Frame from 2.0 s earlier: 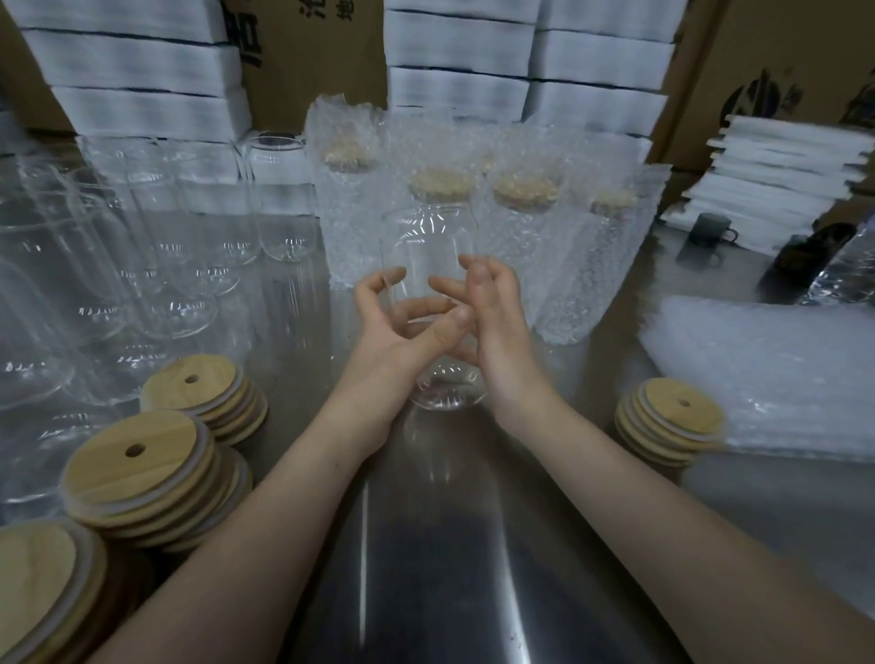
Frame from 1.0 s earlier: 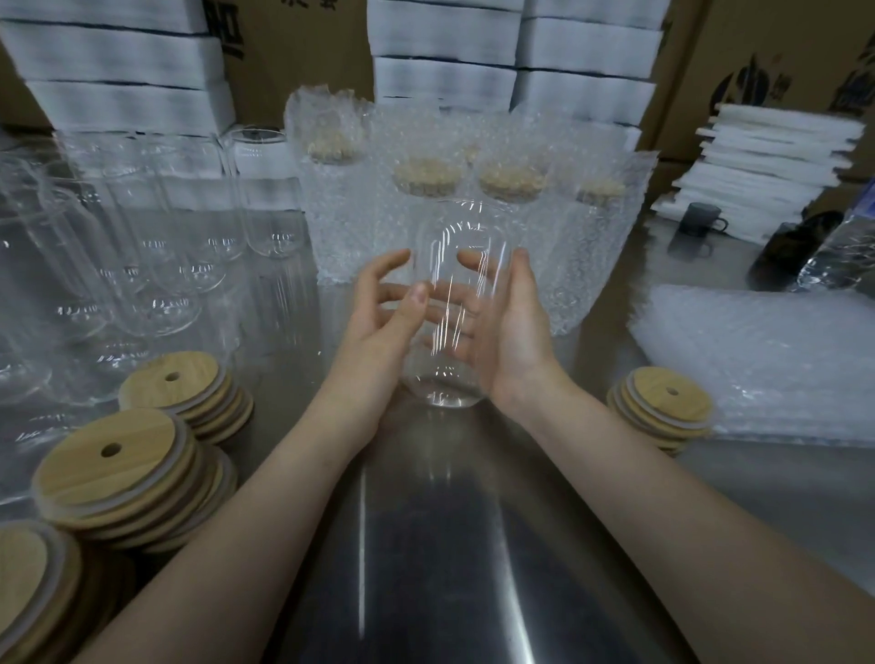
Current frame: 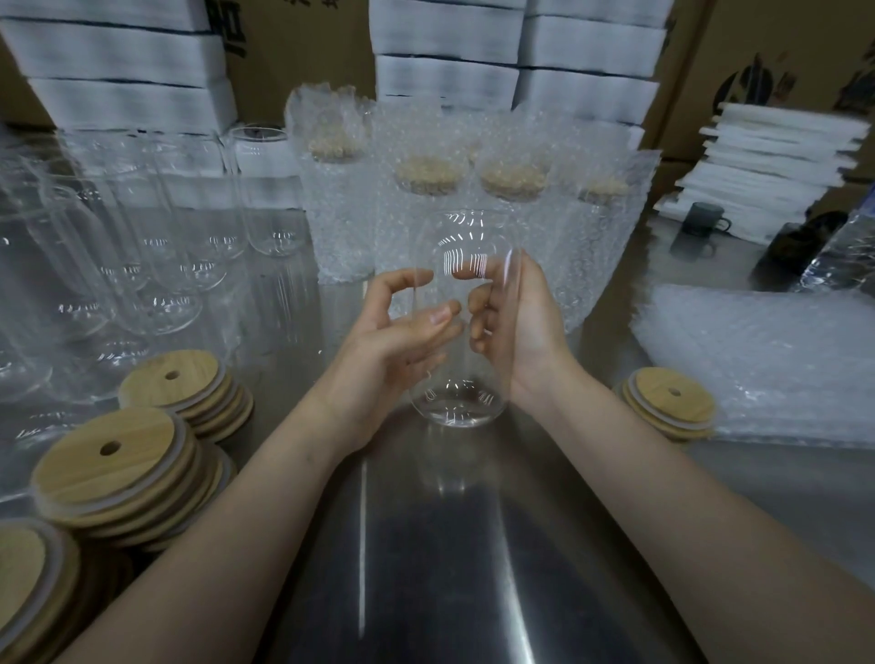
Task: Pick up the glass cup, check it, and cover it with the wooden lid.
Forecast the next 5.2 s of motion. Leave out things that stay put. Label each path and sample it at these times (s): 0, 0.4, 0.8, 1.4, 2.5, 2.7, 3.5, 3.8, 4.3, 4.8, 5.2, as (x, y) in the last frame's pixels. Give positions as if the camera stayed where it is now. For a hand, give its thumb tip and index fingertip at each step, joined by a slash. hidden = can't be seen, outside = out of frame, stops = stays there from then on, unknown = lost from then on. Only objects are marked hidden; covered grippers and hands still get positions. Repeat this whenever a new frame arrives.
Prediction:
clear glass cup: (463, 318) (462, 311) (454, 315) (463, 315) (449, 315) (452, 315) (444, 319) (444, 329) (444, 328) (460, 318) (461, 322)
left hand: (456, 327)/(438, 279) (444, 289)/(427, 249) (475, 323)/(428, 253) (454, 317)/(449, 275) (456, 303)/(425, 259) (430, 297)/(441, 269) (469, 308)/(425, 246) (463, 313)/(460, 273) (435, 270)/(408, 241) (496, 316)/(430, 249) (462, 313)/(441, 259)
right hand: (509, 249)/(453, 275) (516, 252)/(467, 271) (511, 247)/(453, 266) (505, 250)/(464, 274) (510, 241)/(450, 270) (498, 253)/(456, 271) (498, 241)/(447, 262) (502, 245)/(442, 283) (496, 245)/(453, 292) (518, 243)/(461, 267) (528, 245)/(480, 278)

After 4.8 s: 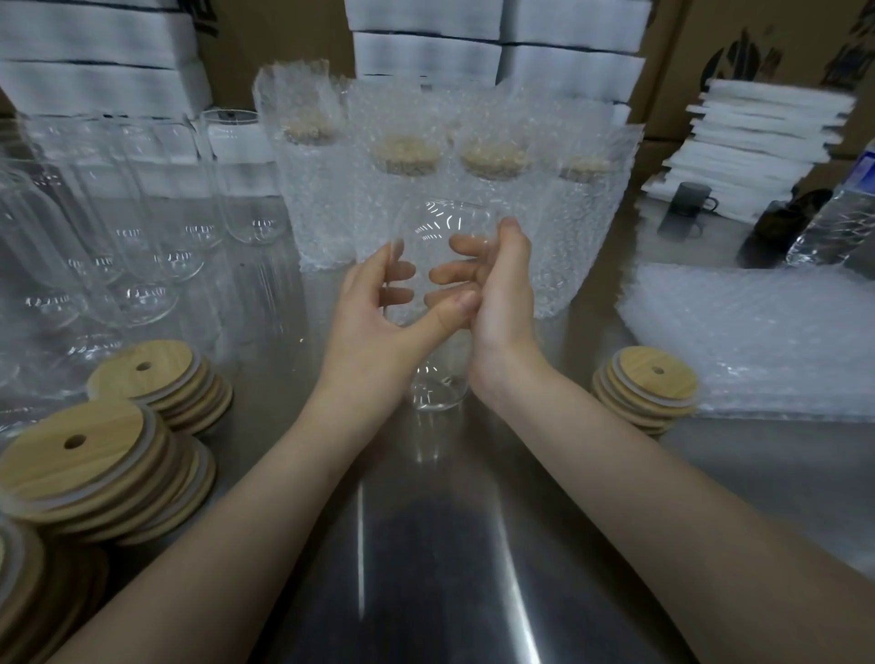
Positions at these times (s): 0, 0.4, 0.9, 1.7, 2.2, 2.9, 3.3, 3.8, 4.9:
clear glass cup: (440, 301) (441, 305) (434, 306) (415, 284) (398, 272) (407, 267) (335, 256) (336, 280) (339, 288)
left hand: (474, 296)/(409, 231) (440, 294)/(419, 241) (480, 336)/(417, 232) (446, 327)/(406, 221) (420, 318)/(362, 208) (429, 324)/(374, 209) (357, 237)/(302, 219) (299, 219)/(358, 252) (276, 228)/(375, 258)
right hand: (498, 223)/(441, 249) (509, 225)/(460, 260) (495, 208)/(433, 232) (452, 208)/(430, 224) (405, 260)/(402, 207) (455, 221)/(438, 224) (426, 248)/(405, 226) (355, 320)/(383, 238) (358, 326)/(358, 228)

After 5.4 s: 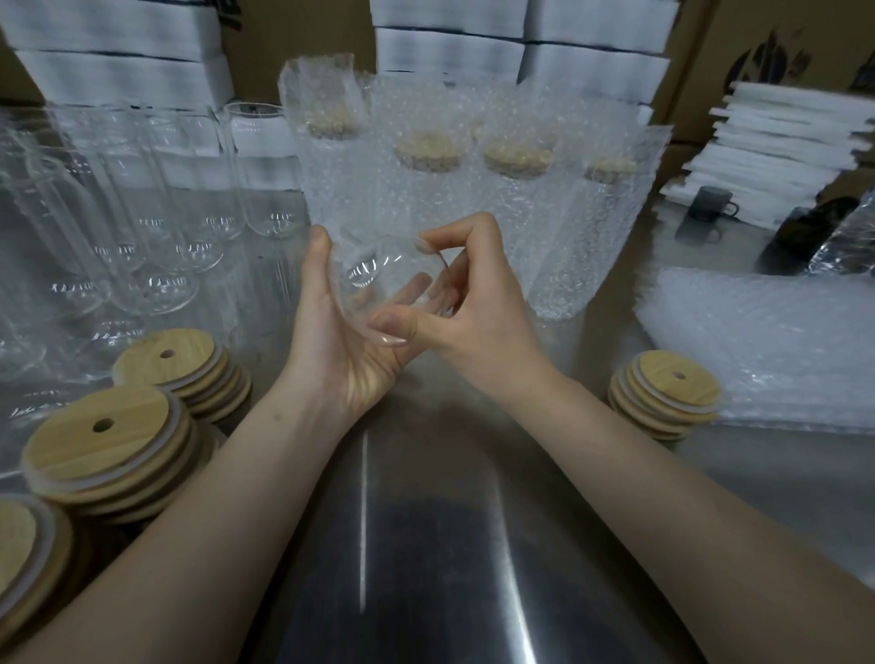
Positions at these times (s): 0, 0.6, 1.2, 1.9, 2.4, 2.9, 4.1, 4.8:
clear glass cup: (388, 288) (388, 288) (388, 278) (424, 280) (416, 278) (360, 271) (357, 262) (338, 262)
round wooden lid: (678, 378) (678, 378) (678, 378) (678, 378) (678, 378) (675, 381) (458, 308) (480, 314)
left hand: (325, 223)/(415, 252) (329, 227)/(433, 249) (360, 223)/(407, 239) (417, 259)/(424, 259) (395, 247)/(411, 246) (413, 259)/(334, 225) (418, 276)/(316, 224) (396, 268)/(293, 232)
right hand: (367, 317)/(424, 245) (421, 237)/(416, 250) (444, 238)/(421, 229) (479, 219)/(438, 205) (468, 233)/(428, 251) (627, 404)/(621, 348) (456, 274)/(434, 271) (447, 290)/(451, 284)

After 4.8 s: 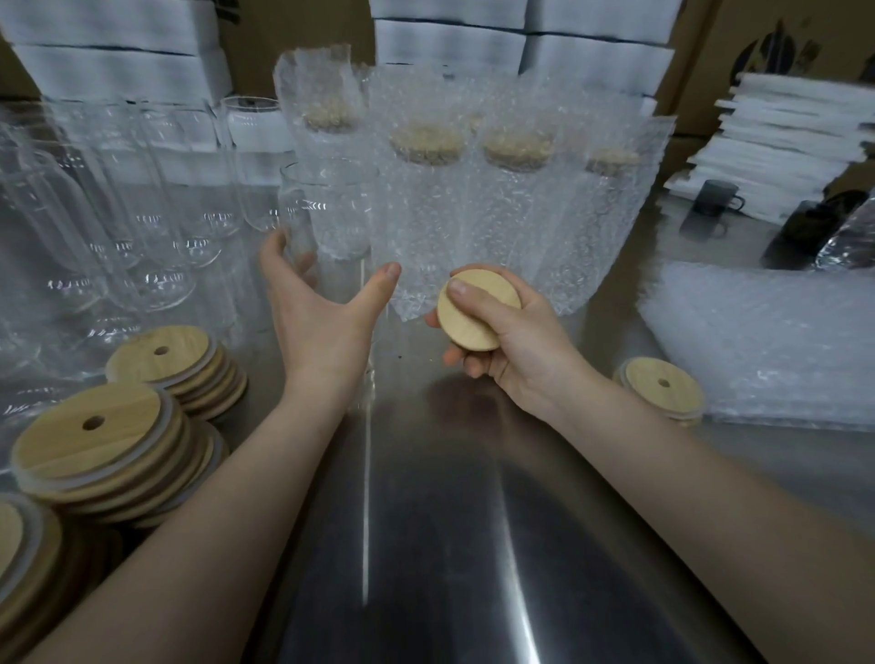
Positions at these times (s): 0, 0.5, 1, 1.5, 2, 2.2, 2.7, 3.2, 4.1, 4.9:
clear glass cup: (335, 257) (334, 252) (334, 251) (334, 254) (334, 253) (334, 253) (335, 252) (335, 252) (339, 255) (434, 282)
round wooden lid: (479, 309) (477, 295) (488, 300) (457, 290) (463, 306) (465, 307) (467, 300) (485, 299) (482, 275) (524, 240)
left hand: (394, 263)/(289, 227) (391, 259)/(298, 226) (390, 259)/(299, 227) (389, 259)/(299, 231) (389, 258)/(299, 231) (389, 259)/(301, 233) (389, 259)/(301, 230) (389, 260)/(304, 231) (393, 262)/(300, 224) (452, 327)/(408, 221)
right hand: (445, 286)/(449, 279) (464, 306)/(460, 270) (463, 266)/(467, 274) (462, 261)/(441, 265) (434, 314)/(452, 270) (438, 303)/(452, 267) (471, 289)/(456, 257) (458, 287)/(475, 263) (501, 247)/(478, 230) (496, 229)/(500, 196)

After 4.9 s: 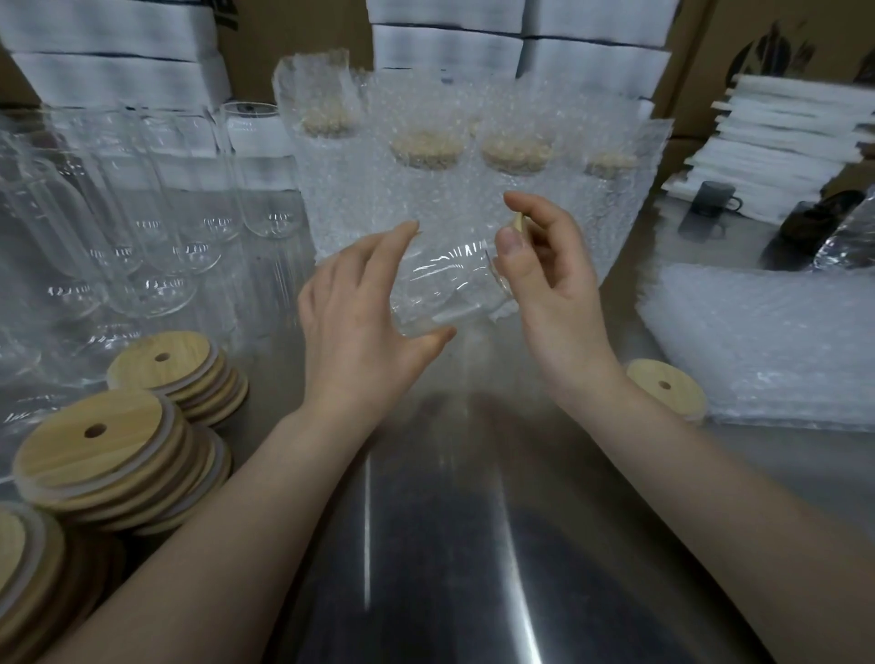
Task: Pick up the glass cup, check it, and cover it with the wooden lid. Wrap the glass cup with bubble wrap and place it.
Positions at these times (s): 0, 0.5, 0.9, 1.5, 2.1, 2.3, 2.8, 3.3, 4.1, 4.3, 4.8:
clear glass cup: (435, 286) (442, 286) (439, 290) (418, 261) (311, 259) stops
round wooden lid: (524, 244) (520, 248) (510, 249) (469, 210) (299, 172) stops
bubble wrap bag: (767, 334) (767, 334) (767, 334) (767, 334) (793, 330) (796, 330) (802, 322) (834, 273) (559, 320) (548, 317) (514, 336)
left hand: (453, 331)/(408, 225) (460, 342)/(428, 227) (455, 342)/(426, 229) (457, 303)/(380, 212) (367, 254)/(267, 229) (364, 254)/(249, 224) (365, 248)/(250, 182) (391, 266)/(343, 160) (469, 308)/(482, 272) (455, 307)/(470, 277) (444, 318)/(449, 305)
right hand: (496, 233)/(499, 200) (493, 242)/(492, 202) (492, 245)/(478, 211) (580, 211)/(538, 208) (687, 267)/(699, 273) (712, 253)/(699, 278) (725, 249)/(705, 231) (778, 171)/(783, 187) (486, 257)/(491, 235) (459, 274)/(491, 260) (451, 322)/(453, 284)

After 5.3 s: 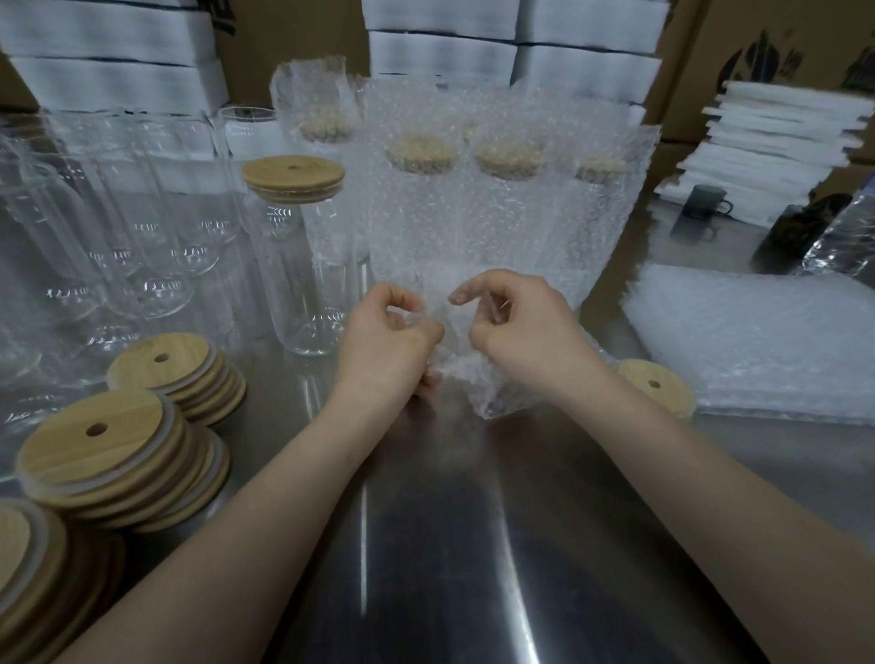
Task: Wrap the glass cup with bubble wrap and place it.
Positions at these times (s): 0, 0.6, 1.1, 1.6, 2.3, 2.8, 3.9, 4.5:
clear glass cup: (305, 264) (305, 264) (305, 264) (305, 264) (305, 264) (314, 230) (497, 228) (515, 219)
round wooden lid: (293, 177) (293, 177) (293, 177) (293, 177) (293, 177) (299, 149) (555, 113) (592, 131)
bubble wrap bag: (495, 342) (484, 322) (485, 323) (482, 327) (488, 337) (509, 328) (494, 338) (498, 339)
left hand: (426, 329)/(424, 311) (413, 330)/(424, 328) (418, 308)/(417, 335) (395, 274)/(411, 307) (412, 321)/(418, 314) (409, 315)/(413, 336) (396, 265)/(419, 293) (436, 307)/(392, 255)
right hand: (481, 324)/(447, 304) (526, 261)/(484, 250) (517, 266)/(479, 248) (530, 286)/(479, 261) (345, 220)/(365, 116) (286, 245)/(317, 129) (495, 184)/(570, 112) (521, 170)/(603, 130)

